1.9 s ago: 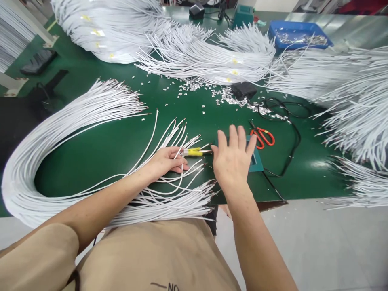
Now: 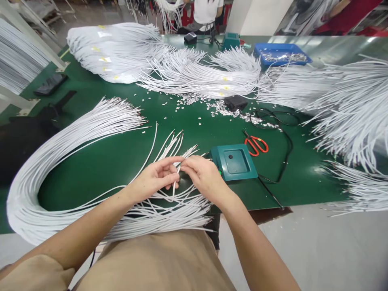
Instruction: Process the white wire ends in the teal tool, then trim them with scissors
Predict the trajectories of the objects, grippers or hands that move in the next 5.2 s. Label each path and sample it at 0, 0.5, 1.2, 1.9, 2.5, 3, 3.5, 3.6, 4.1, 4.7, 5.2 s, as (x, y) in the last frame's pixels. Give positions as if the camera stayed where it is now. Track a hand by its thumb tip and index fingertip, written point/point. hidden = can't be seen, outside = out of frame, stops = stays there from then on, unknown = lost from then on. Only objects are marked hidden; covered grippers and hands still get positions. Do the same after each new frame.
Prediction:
single white wire: (176, 178) (178, 176) (179, 177) (167, 166) hidden hidden hidden hidden hidden hidden hidden
single white wire: hidden hidden hidden hidden (160, 153) (153, 142) (172, 177) (171, 178) (177, 177) stops
left hand: (181, 175)/(186, 159) (185, 166)/(182, 157) (184, 167)/(183, 158) (177, 166)/(175, 156) (176, 134)/(177, 134) (158, 125)/(160, 110) (174, 181)/(177, 172) (174, 182)/(177, 173) (184, 169)/(181, 161) (184, 165)/(182, 158) (183, 167)/(182, 161)
right hand: (184, 166)/(182, 174) (202, 160)/(198, 161) (199, 160)/(197, 163) (174, 174)/(175, 170) (162, 205)/(159, 204) (162, 197)/(163, 200) (175, 176)/(173, 178) (176, 177)/(174, 180) (202, 162)/(198, 163) (203, 161)/(197, 161) (206, 155)/(209, 143)

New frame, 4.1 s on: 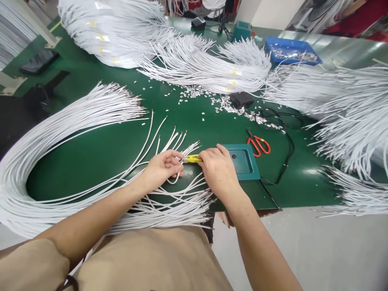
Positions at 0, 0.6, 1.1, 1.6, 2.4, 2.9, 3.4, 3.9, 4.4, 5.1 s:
single white wire: (178, 174) (179, 171) (178, 173) (167, 166) hidden hidden hidden hidden hidden hidden
single white wire: hidden hidden hidden hidden (152, 150) (169, 155) (181, 158) (181, 158) (181, 159) (164, 150)
left hand: (186, 167)/(183, 158) (185, 161)/(184, 154) (184, 164)/(183, 158) (173, 166)/(174, 162) (158, 143)/(159, 134) (173, 159)/(175, 149) (186, 160)/(185, 153) (185, 162)/(184, 153) (184, 164)/(183, 157) (172, 155)/(172, 143)
right hand: (205, 161)/(200, 160) (205, 159)/(199, 159) (209, 153)/(214, 140) (164, 191)/(163, 192) (165, 184)/(164, 185) (175, 154)/(173, 154) (201, 156)/(201, 160) (201, 157)/(199, 160) (201, 156)/(200, 156) (164, 183)/(163, 181)

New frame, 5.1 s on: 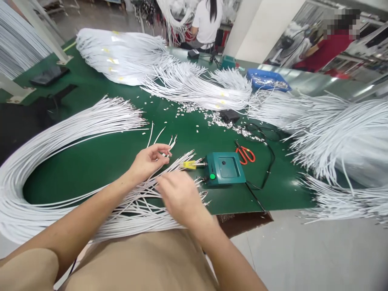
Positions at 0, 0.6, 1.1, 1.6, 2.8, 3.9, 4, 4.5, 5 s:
teal tool with yellow clip: (225, 168) (225, 168) (225, 168) (225, 168) (225, 168) (225, 168) (225, 168) (225, 168) (216, 166)
left hand: (171, 159)/(171, 149) (146, 179)/(158, 166) (95, 162)/(101, 152) (128, 119)/(132, 119) (129, 119)/(131, 122) (161, 178)/(164, 165) (161, 178)/(165, 164) (162, 181)/(172, 174) (161, 171)/(169, 163)
right hand: (164, 183)/(162, 182) (143, 195)/(140, 184) (157, 181)/(157, 183) (142, 162)/(141, 162) (143, 158)/(139, 159) (167, 170)/(167, 172) (167, 170)/(166, 173) (185, 169)/(184, 170) (214, 179)/(207, 154)

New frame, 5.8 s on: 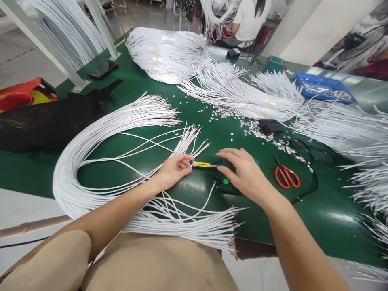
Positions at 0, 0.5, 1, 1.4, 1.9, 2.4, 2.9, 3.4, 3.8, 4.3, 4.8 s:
teal tool with yellow clip: (233, 175) (243, 176) stops
single white wire: (190, 164) (189, 164) (189, 164) (189, 164) (177, 160) hidden hidden hidden hidden hidden hidden
left hand: (192, 171)/(194, 161) (191, 168)/(192, 160) (190, 168)/(193, 161) (189, 167)/(191, 160) (183, 164)/(185, 153) (176, 170)/(177, 169) (173, 174)/(168, 175) (160, 112)/(162, 114) (160, 101)/(160, 105) (164, 105)/(163, 109) (164, 107)/(163, 111)
right hand: (220, 167)/(216, 158) (210, 168)/(208, 167) (210, 166)/(207, 167) (219, 162)/(220, 150) (169, 192)/(168, 193) (160, 189)/(157, 181) (163, 196)/(155, 191) (166, 192)/(159, 188) (167, 189)/(161, 187) stops

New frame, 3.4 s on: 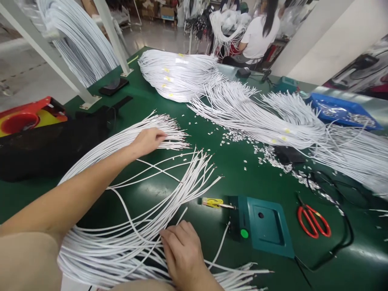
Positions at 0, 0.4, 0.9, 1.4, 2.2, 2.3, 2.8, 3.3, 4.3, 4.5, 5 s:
U-shaped bundle of white wires: (79, 168) (79, 168) (79, 168) (79, 168) (79, 168) (79, 168) (91, 158) (89, 161) (85, 162) (82, 164) (77, 167)
left hand: (166, 138)/(168, 138) (167, 123)/(167, 126) (171, 128)/(169, 131) (171, 131)/(169, 133) (165, 146)/(163, 149) (162, 157)/(160, 160) (170, 135)/(166, 133) (172, 148)/(172, 147) (164, 139)/(163, 140) (158, 138)/(158, 139) (156, 140)/(156, 140)
right hand: (167, 240)/(160, 235) (169, 238)/(161, 234) (168, 235)/(162, 233) (168, 236)/(161, 233) (168, 235)/(162, 233) (168, 235)/(162, 232) (167, 236)/(162, 233) (166, 232)/(162, 231) (167, 231)/(162, 231) (167, 232)/(162, 231) (169, 233)/(161, 231)

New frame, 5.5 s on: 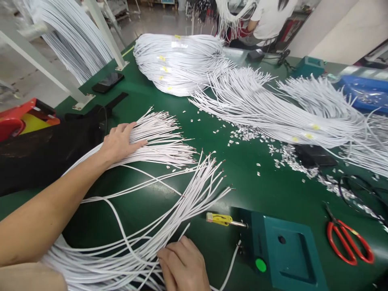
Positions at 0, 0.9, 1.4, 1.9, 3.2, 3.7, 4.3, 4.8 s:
U-shaped bundle of white wires: (79, 163) (78, 171) (56, 196) stops
single white wire: hidden hidden hidden hidden (207, 245) (201, 228) (199, 226) (197, 227)
left hand: (146, 139)/(136, 123) (158, 147)/(163, 143) (182, 137)/(177, 142) (140, 202)/(146, 199) (213, 257)/(222, 235) (206, 229)/(208, 217) (201, 226)/(203, 217) (197, 227)/(199, 215)
right hand: (164, 258)/(158, 256) (163, 250)/(159, 238) (164, 252)/(159, 239) (166, 259)/(158, 245) (218, 251)/(211, 247) (226, 231)/(227, 226) (224, 228)/(224, 227) (245, 231)/(248, 208)

